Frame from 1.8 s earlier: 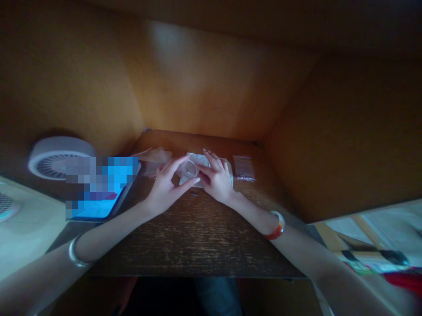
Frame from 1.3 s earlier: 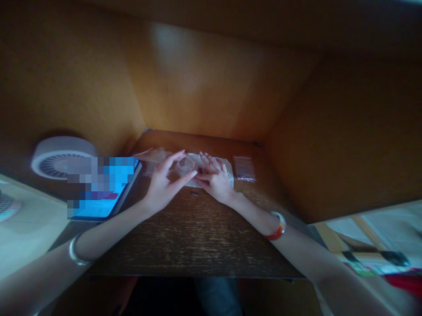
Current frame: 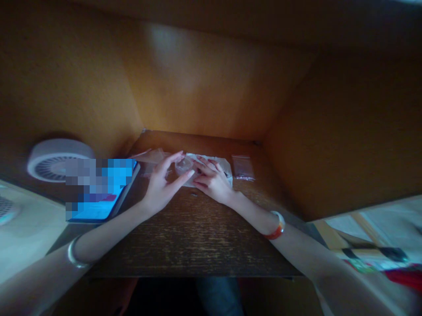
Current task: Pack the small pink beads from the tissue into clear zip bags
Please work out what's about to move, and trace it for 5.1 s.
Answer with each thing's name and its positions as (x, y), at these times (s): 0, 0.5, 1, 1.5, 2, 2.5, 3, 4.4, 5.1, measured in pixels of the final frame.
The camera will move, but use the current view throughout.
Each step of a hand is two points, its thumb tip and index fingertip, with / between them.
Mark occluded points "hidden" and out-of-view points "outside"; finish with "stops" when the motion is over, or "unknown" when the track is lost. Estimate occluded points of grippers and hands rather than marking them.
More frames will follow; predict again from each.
clear zip bag: (185, 167) (184, 167) (187, 170) (189, 175) (183, 167) (189, 177) (171, 164) (184, 173) (187, 179)
left hand: (190, 172)/(184, 154) (190, 172)/(184, 154) (194, 176)/(189, 158) (198, 182)/(194, 166) (190, 171)/(184, 157) (198, 186)/(195, 164) (183, 165)/(174, 151) (194, 178)/(187, 162) (193, 173)/(185, 167)
right hand: (194, 183)/(195, 185) (196, 181)/(195, 185) (203, 167)/(200, 168) (202, 169)/(193, 166) (196, 180)/(196, 182) (200, 170)/(199, 172) (185, 194)/(193, 189) (195, 177)/(196, 179) (196, 177)/(192, 168)

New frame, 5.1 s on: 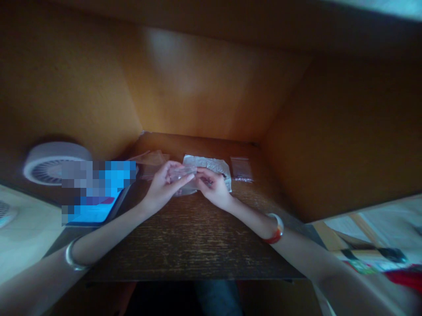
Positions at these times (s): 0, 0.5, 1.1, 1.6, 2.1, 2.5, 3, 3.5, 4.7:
clear zip bag: (185, 181) (190, 180) (192, 181) (193, 188) (193, 184) (197, 209) (213, 268) (227, 211) (240, 173)
left hand: (191, 174)/(184, 169) (187, 170)/(185, 173) (186, 171)/(185, 172) (189, 176)/(190, 178) (189, 173)/(189, 178) (192, 189)/(186, 199) (207, 238)/(183, 256) (200, 213)/(193, 218) (95, 193)/(84, 196)
right hand: (195, 179)/(191, 170) (199, 169)/(199, 171) (198, 171)/(196, 171) (194, 176)/(192, 176) (191, 178)/(191, 176) (194, 199)/(200, 203) (218, 262)/(258, 261) (240, 192)/(232, 196) (247, 170)/(245, 168)

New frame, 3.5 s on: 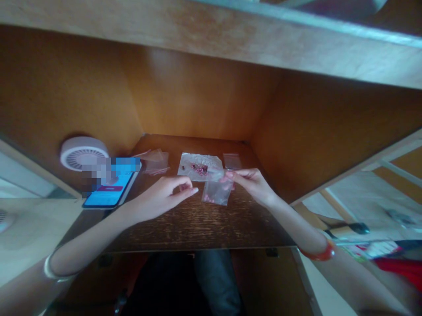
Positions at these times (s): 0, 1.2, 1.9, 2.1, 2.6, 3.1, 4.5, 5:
clear zip bag: (218, 189) (231, 165) (231, 165) (231, 165) (230, 165) (231, 165) (232, 164) (229, 159)
white handheld fan: (84, 155) (86, 156) (88, 152) (92, 150) (93, 150) (91, 151) (87, 153) (86, 152)
left hand: (196, 189)/(191, 197) (110, 178)/(98, 183) (116, 171)/(107, 183) (118, 170)/(110, 182) (117, 173)/(111, 180) (115, 174)/(109, 183) (138, 186)/(132, 194) (154, 169)/(155, 169)
right hand: (227, 174)/(222, 179) (237, 163)/(235, 161) (238, 164)/(236, 163) (238, 165)/(236, 163) (237, 165)/(236, 163) (237, 166)/(235, 164) (231, 166)/(228, 160) (222, 170)/(219, 164)

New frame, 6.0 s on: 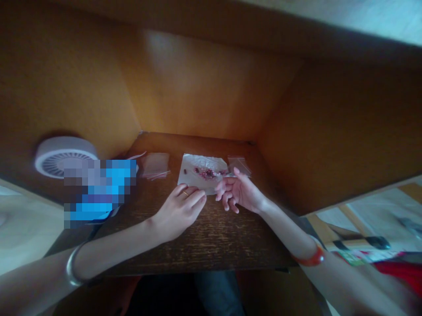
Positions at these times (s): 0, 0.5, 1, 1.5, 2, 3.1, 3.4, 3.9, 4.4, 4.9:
clear zip bag: (207, 190) (210, 198) (210, 206) (205, 211) (205, 213) (206, 215) (206, 213) (212, 201) (209, 202) (204, 201)
left hand: (199, 201)/(205, 200) (199, 208)/(204, 211) (215, 216)/(208, 222) (207, 208)/(204, 221) (211, 212)/(206, 225) (210, 211)/(203, 225) (207, 204)/(200, 219) (210, 201)/(206, 211) (216, 210)/(216, 186) (209, 208)/(208, 186)
right hand: (230, 170)/(219, 191) (220, 193)/(218, 198) (208, 206)/(213, 212) (207, 209)/(208, 213) (209, 215)/(210, 216) (212, 217)/(210, 217) (213, 216)/(211, 216) (211, 201)/(216, 200) (206, 207)/(204, 193) (210, 201)/(205, 191)

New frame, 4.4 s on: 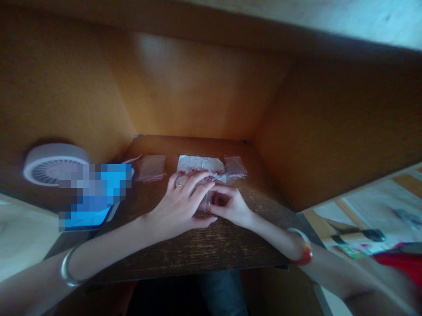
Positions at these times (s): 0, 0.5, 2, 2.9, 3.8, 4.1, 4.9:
clear zip bag: (205, 203) (200, 202) (189, 193) (191, 196) (192, 195) (191, 188) (187, 187)
left hand: (212, 211)/(212, 186) (206, 209)/(204, 187) (198, 199)/(195, 177) (201, 203)/(199, 184) (202, 203)/(198, 185) (198, 196)/(196, 181) (194, 193)/(191, 178)
right hand: (202, 208)/(200, 194) (206, 202)/(201, 192) (202, 184)/(202, 184) (205, 185)/(199, 178) (207, 189)/(202, 187) (208, 179)/(202, 173) (206, 182)/(206, 181)

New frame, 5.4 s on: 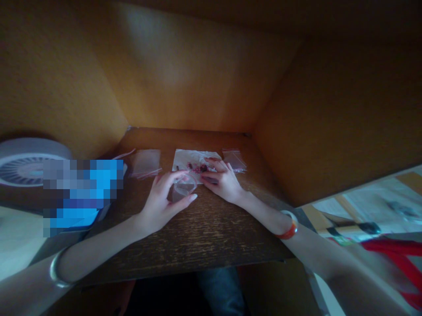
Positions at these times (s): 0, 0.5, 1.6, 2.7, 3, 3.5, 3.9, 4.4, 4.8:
clear zip bag: (184, 187) (185, 187) (189, 186) (195, 197) (193, 196) (185, 182) (182, 180) (185, 189) (188, 188)
left hand: (191, 193)/(188, 175) (196, 197)/(190, 173) (197, 200)/(195, 170) (200, 210)/(202, 182) (199, 206)/(200, 181) (194, 196)/(187, 166) (191, 192)/(186, 167) (194, 192)/(192, 170) (197, 199)/(196, 173)
right hand: (203, 179)/(200, 179) (201, 181)/(198, 183) (205, 176)/(200, 171) (208, 187)/(202, 182) (209, 181)/(202, 177) (206, 173)/(205, 170) (203, 178)/(200, 179) stops

